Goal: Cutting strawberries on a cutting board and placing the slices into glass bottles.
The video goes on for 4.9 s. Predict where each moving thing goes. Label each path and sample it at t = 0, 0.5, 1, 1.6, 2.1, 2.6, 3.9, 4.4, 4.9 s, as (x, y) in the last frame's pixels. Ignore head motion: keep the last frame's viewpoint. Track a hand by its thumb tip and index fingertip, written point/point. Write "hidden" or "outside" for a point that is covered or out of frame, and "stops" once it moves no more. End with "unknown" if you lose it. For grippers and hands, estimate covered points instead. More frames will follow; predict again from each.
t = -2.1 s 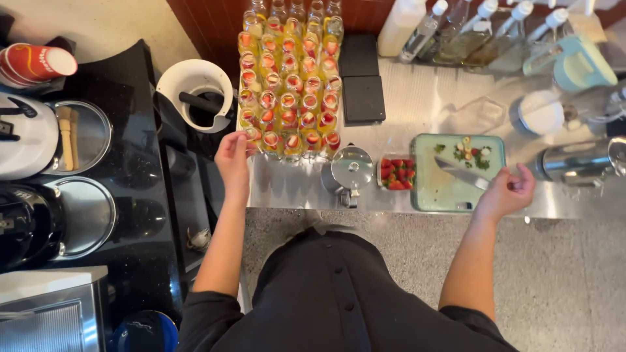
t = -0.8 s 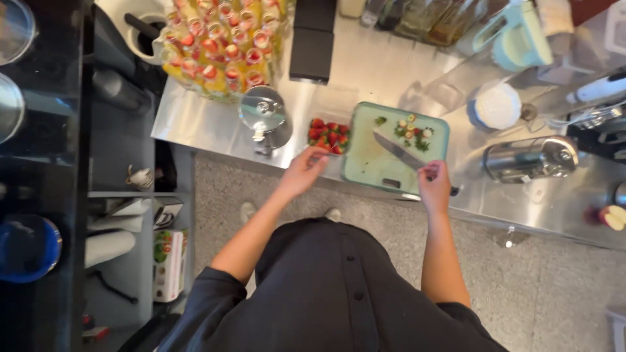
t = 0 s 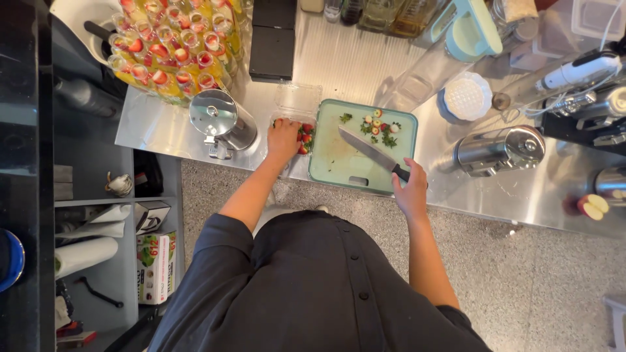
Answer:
black-handled kitchen knife: (381, 158) (381, 158) (381, 158) (381, 158) (381, 158) (381, 158) (386, 161) (386, 168) (362, 163)
red strawberry: hidden hidden (303, 145) (286, 147) (321, 144) (356, 159) (338, 138) (354, 143) (352, 144)
left hand: (298, 144)/(294, 128) (299, 144)/(296, 135) (297, 158)/(301, 137) (280, 152)/(288, 140) (321, 152)/(326, 136) (357, 163)/(362, 152) (342, 147)/(343, 128) (357, 150)/(355, 139) (355, 149)/(356, 140)
right hand: (393, 177)/(404, 159) (375, 159)/(382, 142) (301, 146)/(306, 139) (296, 153)/(298, 145) (336, 148)/(337, 142) (369, 164)/(369, 158) (408, 184)/(413, 160) (396, 192)/(400, 179) (375, 192)/(377, 178)

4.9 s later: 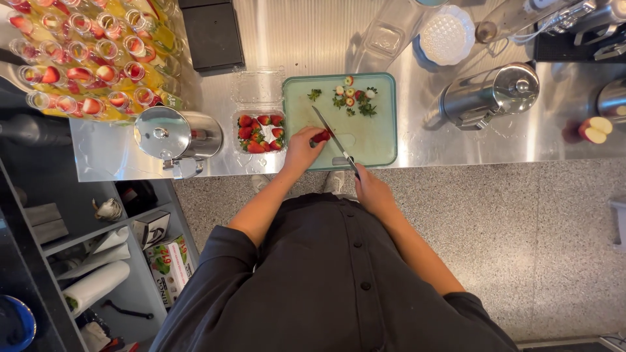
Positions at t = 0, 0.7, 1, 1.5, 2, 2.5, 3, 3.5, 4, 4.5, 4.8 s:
black-handled kitchen knife: (339, 147) (341, 149) (344, 153) (360, 150) (359, 150) (359, 152) (335, 150) stops
strawberry top: hidden hidden hidden (344, 123) (345, 110) (349, 101) stops
left hand: (326, 141)/(324, 131) (326, 140)/(324, 129) (326, 140)/(324, 129) (322, 137)/(325, 127) (344, 135)/(343, 114) (322, 146)/(317, 133) (317, 139)/(315, 137) (316, 139)/(315, 136) (316, 138)/(321, 133) (314, 139)/(315, 119) (315, 141)/(321, 119)
right hand: (356, 181)/(356, 165) (361, 185)/(360, 170) (363, 191)/(362, 178) (372, 178)/(376, 163) (375, 178)/(378, 163) (368, 182)/(371, 170) (352, 183)/(352, 169) (356, 186)/(357, 182) (352, 181)/(354, 174) (351, 180)/(352, 168) (353, 180)/(354, 167)

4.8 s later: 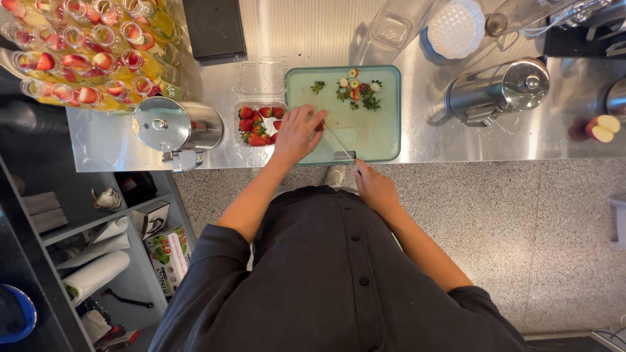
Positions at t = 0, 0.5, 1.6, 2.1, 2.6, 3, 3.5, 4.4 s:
left hand: (319, 134)/(325, 112) (310, 120)/(314, 116) (313, 141)/(311, 138) (309, 132)/(322, 114) (313, 129)/(316, 123) stops
right hand: (356, 175)/(357, 163) (369, 173)/(368, 160) (360, 184)/(358, 167) (357, 185)/(356, 169) (357, 184)/(356, 170) (359, 187)/(357, 172) (359, 186)/(358, 172) (353, 181)/(351, 170)

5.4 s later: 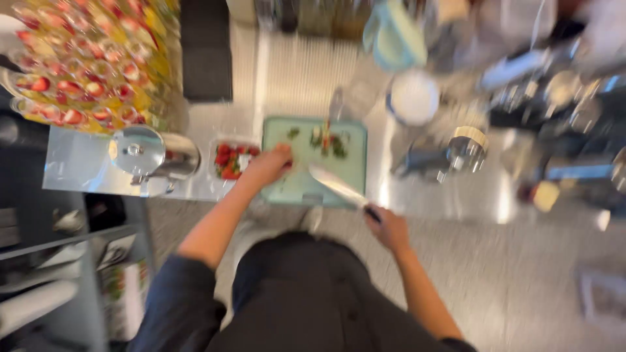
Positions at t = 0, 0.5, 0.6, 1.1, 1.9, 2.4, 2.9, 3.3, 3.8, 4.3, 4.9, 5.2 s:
black-handled kitchen knife: (347, 193) (318, 182) (309, 180) (318, 181) (334, 183) (334, 183) (334, 183) (334, 183) (334, 183) (334, 183) (330, 172) (335, 172)
red strawberry: (288, 162) (193, 237) (147, 267) outside (183, 320) (289, 242) (332, 180) (325, 173) (290, 153) stops
small strawberry slice: hidden hidden hidden hidden hidden (252, 273) (262, 219) (269, 184) (275, 151) stops
left hand: (286, 170)/(288, 166) (200, 249)/(189, 240) (154, 277)/(130, 269) outside (174, 338)/(173, 318) (243, 264)/(254, 256) (292, 164)/(292, 162) (286, 158)/(289, 149) (212, 174)/(215, 169) (222, 158)/(220, 157) (212, 161)/(217, 158) (213, 161)/(213, 157)
right hand: (366, 220)/(367, 206) (338, 194)/(333, 191) (314, 186)/(308, 177) (104, 307)/(51, 269) outside/(155, 347) (282, 263)/(286, 249) (328, 190)/(332, 182) (322, 183)/(324, 175) (303, 175)/(301, 157) unknown

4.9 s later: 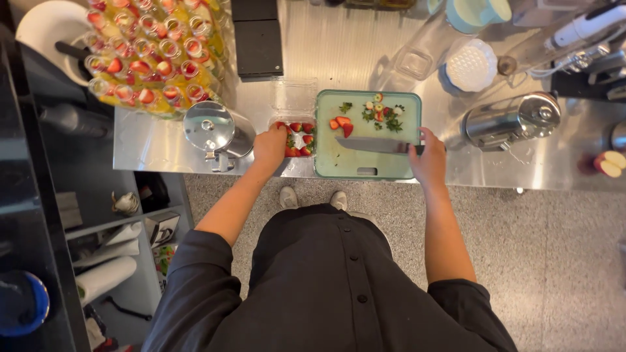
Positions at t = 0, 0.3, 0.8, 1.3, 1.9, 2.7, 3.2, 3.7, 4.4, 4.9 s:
black-handled kitchen knife: (390, 147) (390, 147) (413, 155) (415, 105) (424, 113) (427, 128) (406, 169) (400, 171) (411, 175) (429, 164)
red strawberry: (282, 126) (285, 128) (297, 127) (380, 139) (389, 148) (384, 145) (394, 154) (397, 154) (396, 155) (410, 156)
strawberry top: hidden hidden hidden hidden hidden hidden hidden hidden (410, 153) (423, 132)
left hand: (276, 137)/(279, 134) (276, 137)/(275, 133) (290, 125)/(295, 122) (371, 136)/(376, 131) (384, 148)/(387, 141) (387, 152)/(384, 140) (397, 160)/(390, 154) (398, 159)/(391, 153) (400, 161)/(398, 152) (423, 153)/(417, 143)
right hand: (411, 150)/(420, 131) (422, 165)/(419, 142) (429, 184)/(434, 174) (387, 151)/(399, 135) (399, 154)/(401, 149) (421, 158)/(421, 155) (423, 199)/(425, 201) (422, 205)/(425, 208) (433, 204)/(438, 200) (447, 190)/(456, 179)

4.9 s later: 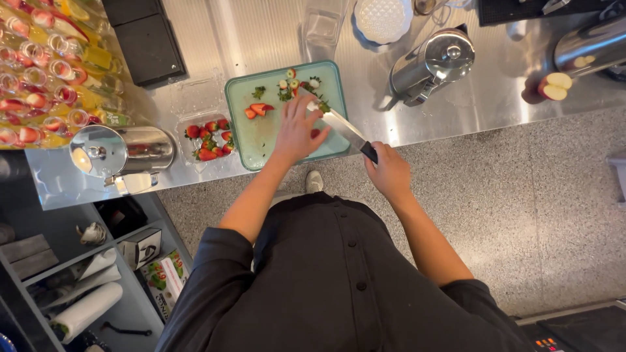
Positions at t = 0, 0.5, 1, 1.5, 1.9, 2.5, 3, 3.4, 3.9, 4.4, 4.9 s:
black-handled kitchen knife: (352, 135) (353, 135) (338, 154) (332, 156) (333, 156) (334, 160) (332, 156) (338, 153) (344, 148) (348, 151) (325, 157)
strawberry slice: hidden hidden hidden hidden hidden hidden hidden (317, 128) (311, 123) (282, 133) hidden
strawberry top: (321, 106) (317, 86) stops
left hand: (328, 128)/(318, 118) (312, 135)/(308, 127) (315, 139)/(311, 133) (310, 137)/(312, 133) (311, 138)/(312, 134) (309, 138)/(310, 136) (312, 139)/(312, 136) (312, 138)/(311, 133) (307, 126)/(312, 127) (287, 137)/(285, 130) (303, 142)/(301, 139)
right hand: (366, 159)/(374, 146) (363, 166)/(366, 150) (352, 186)/(353, 172) (348, 188)/(348, 175) (350, 189)/(350, 176) (353, 193)/(352, 180) (350, 185)/(348, 174) (356, 180)/(356, 166) (366, 175)/(366, 159) (360, 180)/(359, 164) (341, 190)/(341, 173)

